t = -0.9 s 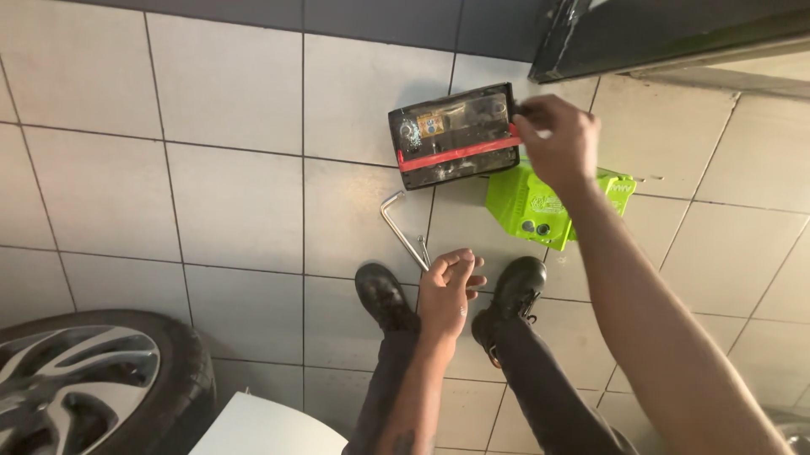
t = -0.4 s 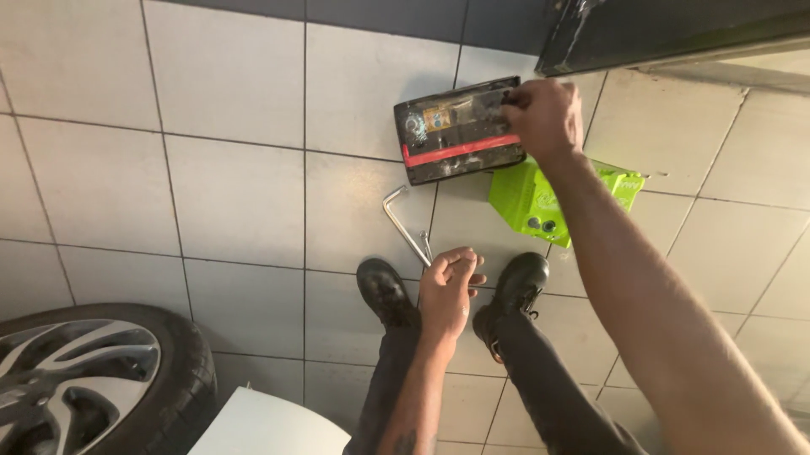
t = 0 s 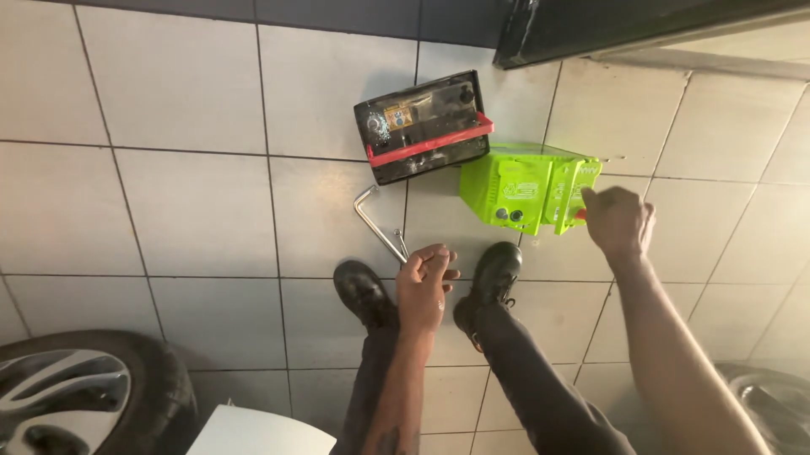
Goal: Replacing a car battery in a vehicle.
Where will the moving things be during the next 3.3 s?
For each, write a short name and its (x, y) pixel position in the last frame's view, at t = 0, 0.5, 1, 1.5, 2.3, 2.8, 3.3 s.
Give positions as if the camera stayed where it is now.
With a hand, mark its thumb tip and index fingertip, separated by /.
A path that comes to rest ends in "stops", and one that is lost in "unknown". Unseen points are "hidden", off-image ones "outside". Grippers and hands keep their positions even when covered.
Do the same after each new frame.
red terminal cap: (581, 215) (495, 193) (340, 153) (307, 138) (388, 173) stops
left hand: (445, 252)/(447, 249) (454, 249)/(455, 245) (462, 251)/(465, 246) (446, 247)/(451, 242) (436, 235)/(451, 221) (403, 249)/(427, 220) (454, 239)/(449, 222)
right hand: (589, 192)/(596, 202) (592, 209)/(601, 222) (439, 137)/(441, 119) (402, 125)/(407, 111) (588, 193)/(613, 175) (425, 263)/(440, 222) (526, 212)/(523, 194)

